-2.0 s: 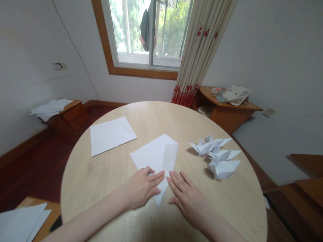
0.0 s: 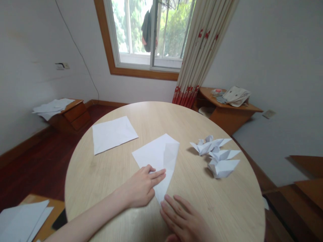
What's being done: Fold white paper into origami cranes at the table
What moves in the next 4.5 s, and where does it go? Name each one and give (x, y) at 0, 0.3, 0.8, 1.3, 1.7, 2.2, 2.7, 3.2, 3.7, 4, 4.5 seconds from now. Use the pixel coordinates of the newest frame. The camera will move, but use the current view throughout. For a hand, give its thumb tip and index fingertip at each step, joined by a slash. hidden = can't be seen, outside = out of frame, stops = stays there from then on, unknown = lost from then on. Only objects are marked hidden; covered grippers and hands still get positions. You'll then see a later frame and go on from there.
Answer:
white paper sheet: (159, 162) (158, 162) (159, 162) (158, 160) (158, 159) (161, 159) (163, 158) (162, 160) (159, 162) (157, 164) (152, 172)
left hand: (151, 188)/(167, 175) (151, 188)/(167, 176) (151, 187)/(167, 176) (155, 183)/(163, 177) (152, 177)/(159, 176) (155, 180)/(161, 174) (162, 202)/(166, 175) (164, 205)/(168, 180) (169, 201)/(169, 182) (168, 195)/(171, 184) (166, 189)/(154, 201)
right hand: (165, 234)/(159, 212) (165, 231)/(159, 214) (173, 208)/(162, 196) (173, 163)/(164, 159) (176, 164)/(165, 154) (179, 170)/(168, 167) (179, 176)/(170, 175) (180, 176)/(170, 175) (181, 178)/(169, 176) (181, 176)/(169, 175) (180, 172)/(173, 172)

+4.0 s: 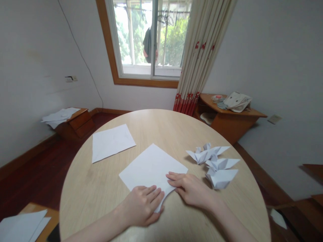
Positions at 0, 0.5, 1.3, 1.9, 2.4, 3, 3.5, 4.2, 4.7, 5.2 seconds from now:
white paper sheet: (153, 173) (148, 182) (141, 203) (142, 201) stops
left hand: (162, 207)/(165, 195) (160, 200)/(147, 213) (150, 197)/(141, 197) (168, 194)/(159, 195) (165, 194)/(161, 196) (161, 192)/(159, 195) (159, 192)/(157, 194) stops
right hand: (177, 187)/(165, 185) (176, 182)/(169, 182) (169, 182)/(172, 187) (169, 187)/(173, 190) (167, 189)/(172, 188) (165, 186)/(170, 187) (165, 185)/(170, 186) (169, 179)/(173, 181) (172, 175)/(175, 179) (173, 175)/(173, 177)

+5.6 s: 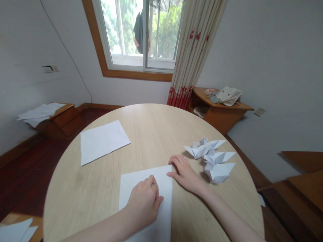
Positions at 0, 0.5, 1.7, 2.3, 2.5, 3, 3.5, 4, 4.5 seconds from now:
left hand: (158, 196)/(157, 199) (159, 197)/(168, 188) (160, 197)/(169, 189) (159, 198)/(168, 188) (159, 198)/(168, 189) stops
right hand: (169, 171)/(169, 167) (169, 170)/(176, 171) (174, 160)/(178, 169) (172, 165)/(176, 170) (172, 164)/(176, 170) (168, 165)/(169, 170) (166, 167)/(171, 175) (165, 169)/(169, 175) (165, 169)/(168, 173)

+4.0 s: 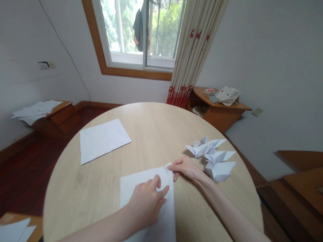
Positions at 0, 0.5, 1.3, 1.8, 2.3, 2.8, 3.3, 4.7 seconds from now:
right hand: (167, 168)/(170, 174) (166, 168)/(170, 172) (166, 162)/(172, 169) (169, 160)/(172, 170) (175, 167)/(170, 167) (176, 188)/(167, 175) (174, 188)/(167, 176) (178, 191)/(167, 176)

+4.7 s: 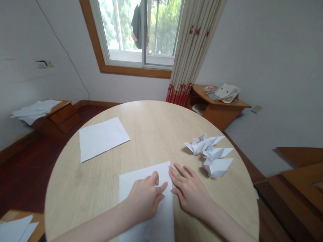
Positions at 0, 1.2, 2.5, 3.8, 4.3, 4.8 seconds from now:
white paper sheet: (146, 200) (147, 198) (143, 190) (151, 165) (156, 168) (159, 161)
left hand: (160, 195)/(167, 186) (160, 196)/(167, 187) (163, 187)/(158, 163) (142, 168)/(144, 150) (141, 164)/(142, 148) (148, 178)/(148, 163)
right hand: (176, 187)/(166, 173) (171, 173)/(166, 163) (173, 167)/(164, 162) (165, 199)/(153, 190) (164, 202)/(149, 193) (160, 197)/(150, 177)

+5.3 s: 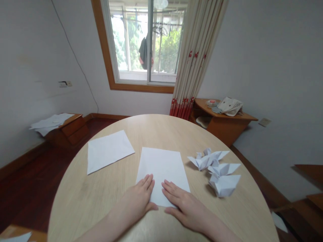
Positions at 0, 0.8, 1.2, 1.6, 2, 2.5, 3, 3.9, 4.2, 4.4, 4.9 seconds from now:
white paper sheet: (162, 175) (161, 175) (160, 172) (158, 171) (156, 171) (156, 172) (153, 174) stops
left hand: (156, 209)/(156, 183) (143, 199)/(152, 193) (147, 198)/(151, 193) (145, 190)/(143, 198) (144, 188)/(143, 197) (149, 195)/(147, 202) (141, 195)/(149, 195) (147, 208)/(154, 203) (149, 201)/(156, 202) (155, 208)/(156, 204) (155, 208)/(157, 195)
right hand: (166, 210)/(159, 191) (175, 210)/(166, 191) (171, 188)/(169, 187) (172, 171)/(175, 179) (175, 173)/(171, 163) (164, 183)/(164, 189) (161, 185)/(160, 183) (157, 175)/(157, 179) stops

